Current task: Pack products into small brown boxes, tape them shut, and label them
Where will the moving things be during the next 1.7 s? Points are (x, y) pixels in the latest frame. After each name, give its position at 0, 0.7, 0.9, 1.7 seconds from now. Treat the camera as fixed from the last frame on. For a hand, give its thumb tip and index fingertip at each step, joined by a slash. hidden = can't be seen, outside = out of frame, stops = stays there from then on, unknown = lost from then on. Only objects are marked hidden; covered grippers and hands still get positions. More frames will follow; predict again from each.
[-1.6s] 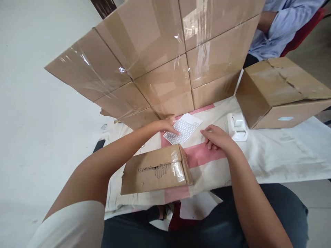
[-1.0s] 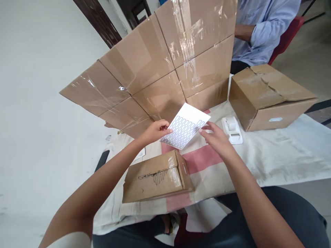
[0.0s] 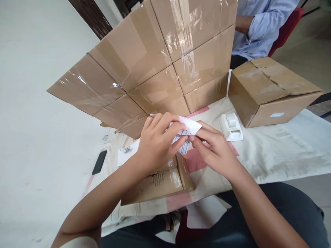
white label sheet: (185, 130) (192, 129) (193, 130) (180, 130)
left hand: (184, 134)/(182, 130) (189, 136)/(192, 130) (188, 136)/(192, 131) (180, 146)/(185, 147)
right hand: (191, 136)/(186, 144) (194, 137)/(196, 150) (194, 137)/(198, 151) (194, 130)/(198, 145)

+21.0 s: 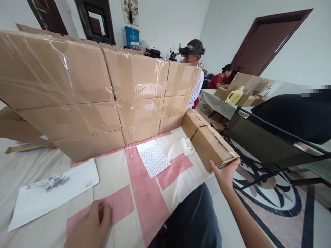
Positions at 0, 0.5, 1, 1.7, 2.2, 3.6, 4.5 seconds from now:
small taped brown box: (214, 147) (213, 147) (209, 141) (204, 133) (199, 127) (189, 117) (190, 117)
larger labeled brown box: (193, 122) (193, 122) (191, 120) (188, 117) hidden hidden hidden
left hand: (106, 203)/(103, 209) (106, 204)/(102, 209) (106, 204)/(102, 208) (106, 204)/(103, 208) (106, 204)/(103, 208) (104, 205)/(100, 211) outside

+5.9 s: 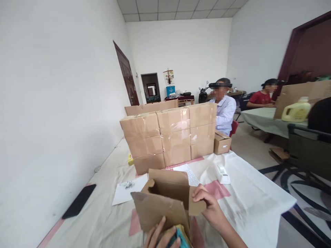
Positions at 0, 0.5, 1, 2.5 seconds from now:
open brown box with flaps: (167, 201) (190, 195) (183, 208) (177, 198)
right hand: (192, 204)/(194, 204) (225, 201)/(216, 200) (212, 197)/(214, 206) (206, 185)/(193, 196)

